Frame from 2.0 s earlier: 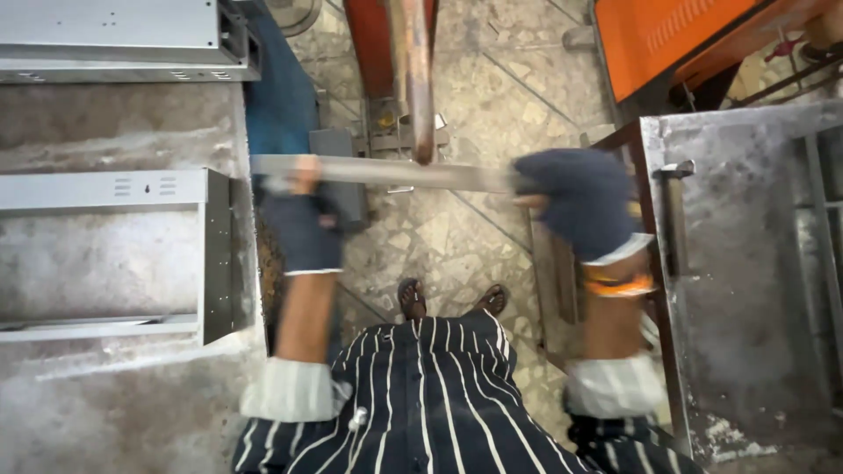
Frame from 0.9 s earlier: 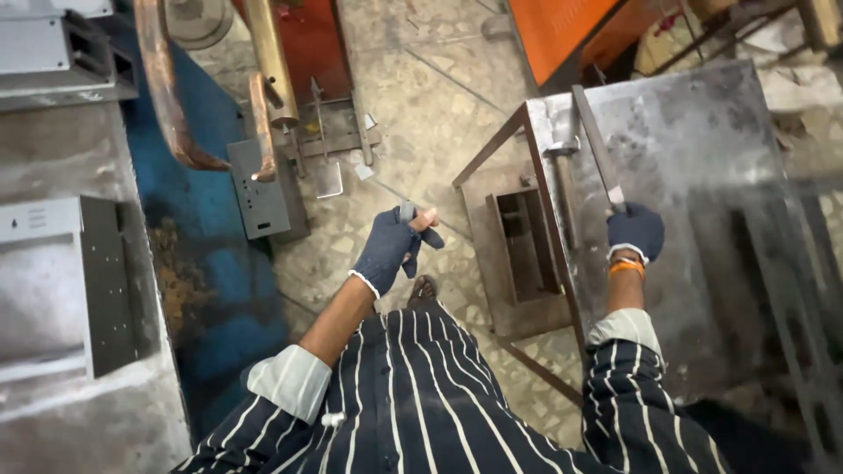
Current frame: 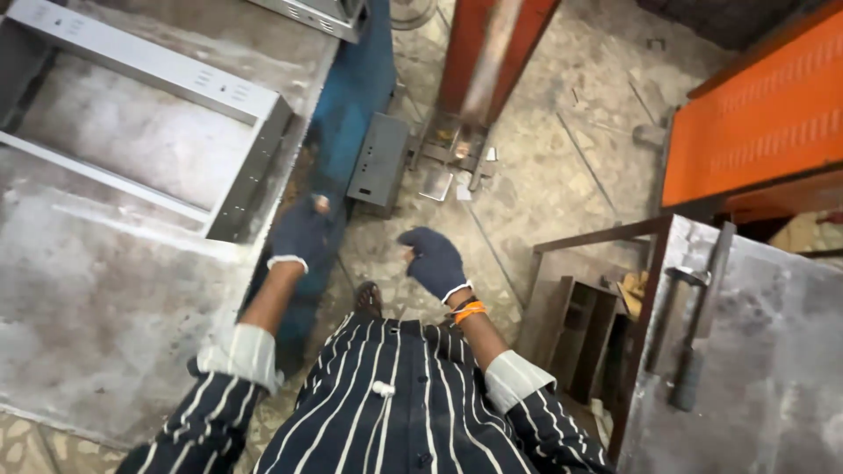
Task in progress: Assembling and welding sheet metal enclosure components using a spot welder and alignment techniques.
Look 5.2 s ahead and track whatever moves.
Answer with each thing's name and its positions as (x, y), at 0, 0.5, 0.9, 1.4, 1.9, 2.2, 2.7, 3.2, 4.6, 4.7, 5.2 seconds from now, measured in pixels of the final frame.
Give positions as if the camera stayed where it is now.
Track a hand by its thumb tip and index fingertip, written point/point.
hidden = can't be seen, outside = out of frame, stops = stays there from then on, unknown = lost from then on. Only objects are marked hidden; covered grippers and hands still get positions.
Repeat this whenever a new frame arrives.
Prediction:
grey sheet metal enclosure frame: (138, 125) (115, 90) (188, 137) (393, 227) (533, 287) (519, 290) (472, 296) (435, 262) (357, 230) (362, 231) (392, 227)
small flat metal strip: hidden hidden hidden hidden (495, 305) (481, 293) (467, 264) hidden (419, 159) (424, 159) (421, 153)
left hand: (325, 199)/(320, 207) (267, 167)/(259, 166) (369, 203)/(369, 200) (559, 267)/(544, 281) (517, 294)/(508, 316) (504, 285)/(493, 303) (491, 258)/(481, 276) (410, 191)/(413, 192) (438, 156)/(432, 97) (439, 150)/(440, 103) (425, 131)/(437, 109)
right hand: (408, 254)/(403, 242) (381, 234)/(381, 226) (401, 187)/(396, 188) (551, 250)/(538, 233) (522, 252)/(510, 241) (503, 234)/(492, 221) (491, 206)/(506, 178) (444, 228)/(519, 150) (434, 232)/(494, 149) (434, 232)/(495, 149) (441, 219)/(489, 137)

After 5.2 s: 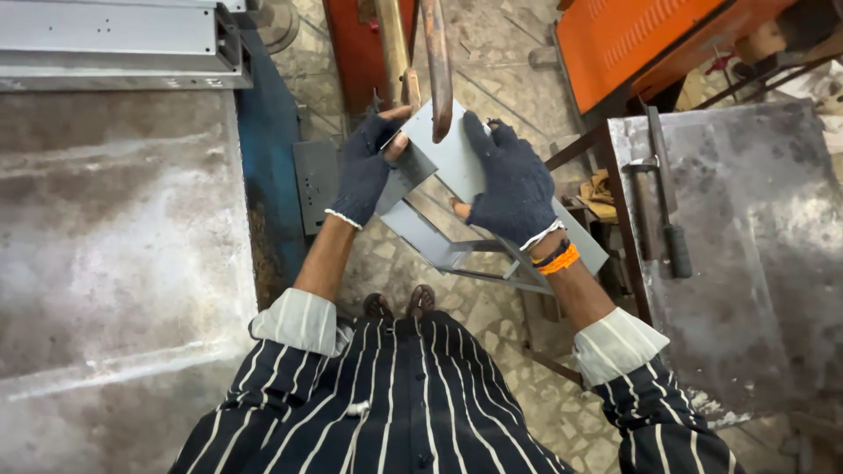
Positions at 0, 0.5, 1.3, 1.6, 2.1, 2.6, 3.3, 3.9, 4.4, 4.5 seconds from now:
grey sheet metal enclosure frame: (485, 204) (484, 196) (492, 207) (493, 208) (493, 208) (496, 211) (499, 211) (494, 208) (506, 174) (507, 172)
small flat metal strip: (410, 155) (406, 152) (415, 164) (416, 165) (421, 164) (421, 160) (423, 159) (413, 148) (424, 164) (426, 165)
left hand: (407, 134)/(407, 111) (402, 127)/(396, 106) (409, 137)/(408, 118) (412, 136)/(413, 117) (414, 139)/(414, 119) (448, 181)/(404, 132) (456, 175)/(407, 130) (430, 158)/(400, 122) (454, 171)/(406, 137) (455, 170)/(406, 138)
right hand: (457, 205)/(472, 114) (454, 197)/(466, 115) (458, 209)/(470, 128) (456, 212)/(472, 133) (457, 214)/(474, 133) (463, 215)/(477, 136) (463, 212)/(475, 135) (456, 207)/(473, 130) (481, 195)/(468, 122) (482, 196)/(467, 123)

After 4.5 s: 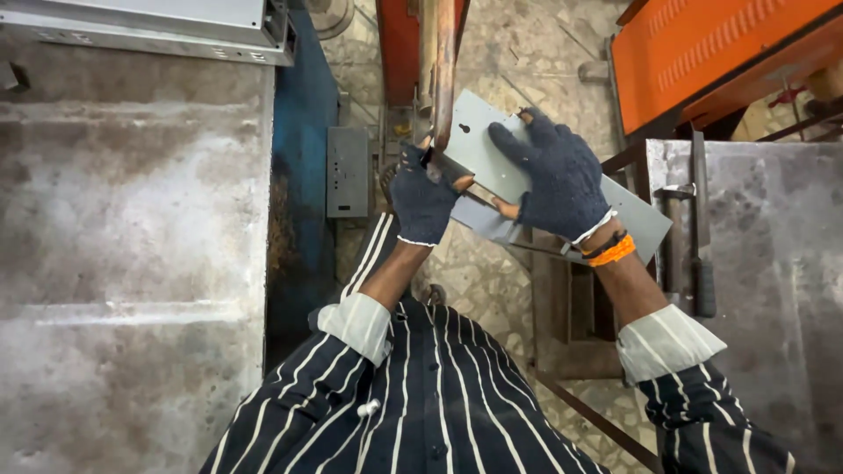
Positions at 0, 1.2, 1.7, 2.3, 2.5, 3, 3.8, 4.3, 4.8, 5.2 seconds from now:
grey sheet metal enclosure frame: (529, 184) (493, 221) (530, 248) (529, 286) (482, 269) (421, 231) (452, 244) (408, 274) (389, 269) (392, 266)
small flat metal strip: (448, 167) hidden (457, 166) (469, 182) (476, 188) (485, 226) (406, 111) (412, 190) (410, 183) (383, 177)
left hand: (477, 176)/(431, 138) (469, 183)/(450, 129) (435, 197)/(443, 170) (460, 197)/(464, 207) (465, 206)/(459, 211) (470, 234)/(482, 214) (397, 133)/(402, 131) (401, 195)/(401, 224) (401, 190)/(395, 220) (375, 185)/(378, 218)
right hand: (501, 206)/(494, 130) (460, 199)/(516, 127) (489, 239)/(539, 153) (641, 361)/(738, 279) (629, 314)/(706, 279) (477, 275)/(492, 270) (514, 265)/(515, 271) (489, 288)/(497, 272) (475, 263)/(477, 242) (471, 240)/(481, 217)

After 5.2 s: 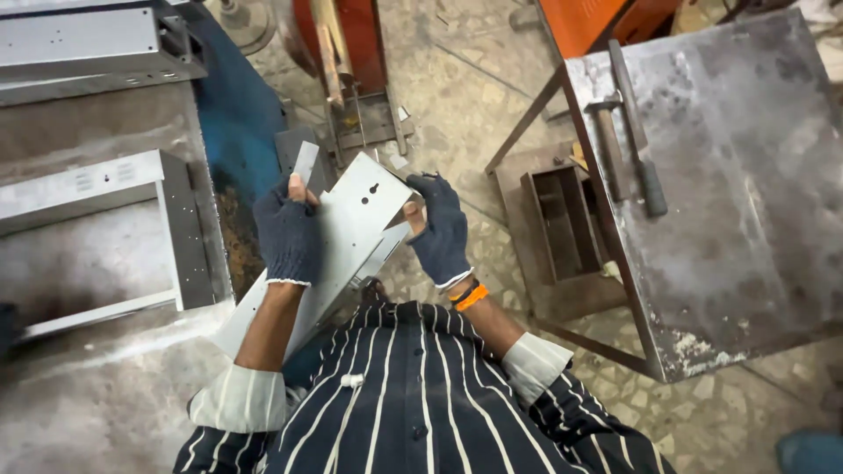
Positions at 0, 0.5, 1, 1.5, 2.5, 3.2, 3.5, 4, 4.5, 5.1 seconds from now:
grey sheet metal enclosure frame: (336, 250) (321, 188) (329, 178) (341, 197) (307, 213) (295, 224) (312, 216) (322, 212) (324, 214) (323, 241)
small flat metal strip: (303, 166) (282, 88) (307, 74) (364, 142) (374, 118) (346, 129) (365, 121) (391, 109) (390, 113) (393, 143)
left hand: (295, 175)/(312, 207) (274, 99)/(298, 127) (297, 79)/(312, 111) (352, 154)/(344, 160) (302, 150)/(289, 126) (287, 161)/(267, 142) (311, 154)/(293, 137) (313, 132)/(300, 126) (312, 139)/(301, 136) (315, 167)/(301, 151)
right hand: (405, 205)/(411, 180) (358, 155)/(388, 83) (366, 127)/(390, 69) (392, 156)/(419, 115) (374, 123)/(370, 110) (338, 151)/(329, 104) (367, 141)/(354, 107) (385, 115)/(382, 95) (380, 118)/(372, 100) (380, 143)/(373, 124)

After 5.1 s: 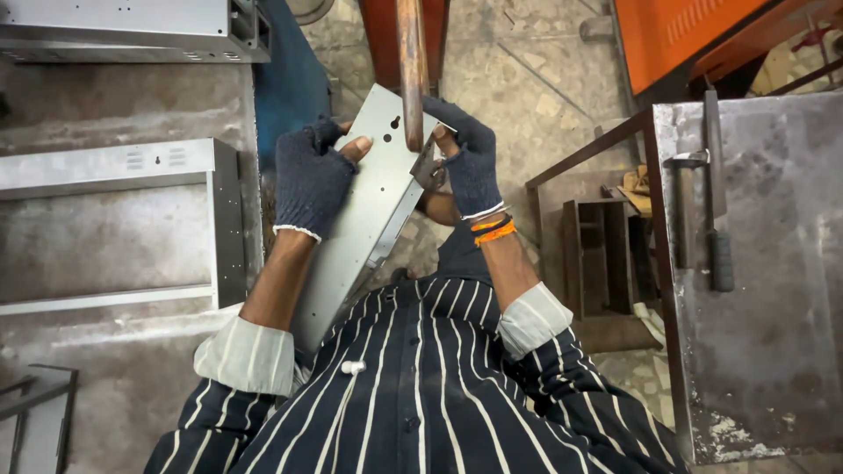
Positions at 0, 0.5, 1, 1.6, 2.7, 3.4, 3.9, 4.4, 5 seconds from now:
grey sheet metal enclosure frame: (362, 217) (359, 218) (357, 222) (380, 207) (350, 200) (356, 203) (365, 224) (365, 235) (416, 255)
small flat metal strip: (445, 128) (444, 129) (448, 117) hidden hidden (470, 153) (471, 158) (470, 177) (469, 180)
left hand: (366, 142)/(354, 125) (365, 146)/(355, 128) (368, 151)/(356, 139) (389, 129)/(380, 124) (392, 125)/(374, 118) (387, 120)/(373, 132) (387, 136)/(372, 157) (392, 151)/(378, 167) (467, 190)/(459, 182)
right hand: (433, 126)/(428, 106) (419, 161)/(431, 114) (403, 177)/(432, 126) (438, 161)/(460, 104) (456, 181)/(464, 146) (468, 163)/(469, 141) (478, 163)/(475, 150) (483, 174)/(485, 171) (487, 176)/(485, 169)

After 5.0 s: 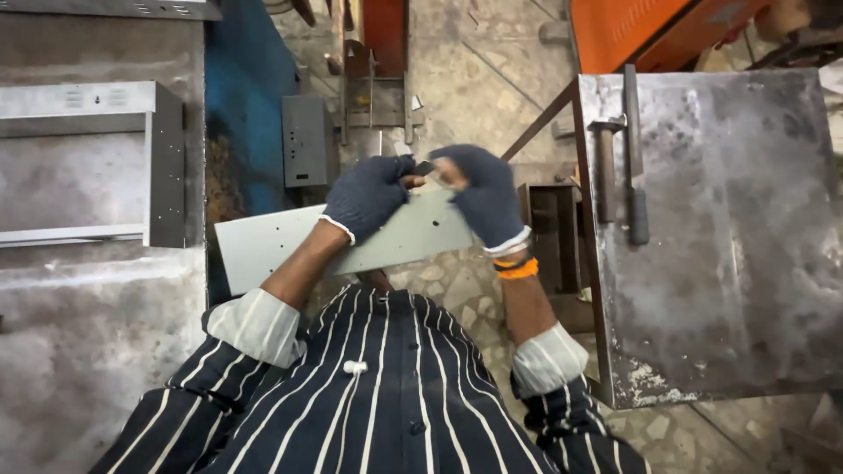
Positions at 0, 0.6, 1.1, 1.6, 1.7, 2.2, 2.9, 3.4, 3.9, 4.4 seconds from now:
grey sheet metal enclosure frame: (362, 237) (406, 203) (490, 254) (683, 330) (742, 348) outside outside outside stops
small flat metal strip: (423, 169) (377, 115) (429, 96) (491, 132) (496, 143) (564, 203) (552, 216) (551, 200) (546, 170) (476, 185)
left hand: (420, 179)/(414, 172) (373, 98)/(372, 122) (434, 105)/(433, 109) (510, 141)/(512, 147) (516, 151)/(513, 160) (578, 199)/(562, 222) (561, 239)/(543, 237) (566, 204)/(566, 206) (477, 341)/(502, 310) (346, 267)/(359, 277)
right hand: (439, 165)/(438, 158) (475, 236)/(485, 228) (517, 255)/(530, 258) (636, 283)/(665, 301) (678, 278)/(714, 290) outside outside (641, 185)/(650, 166) (575, 143)/(550, 151) (495, 155)/(477, 164)

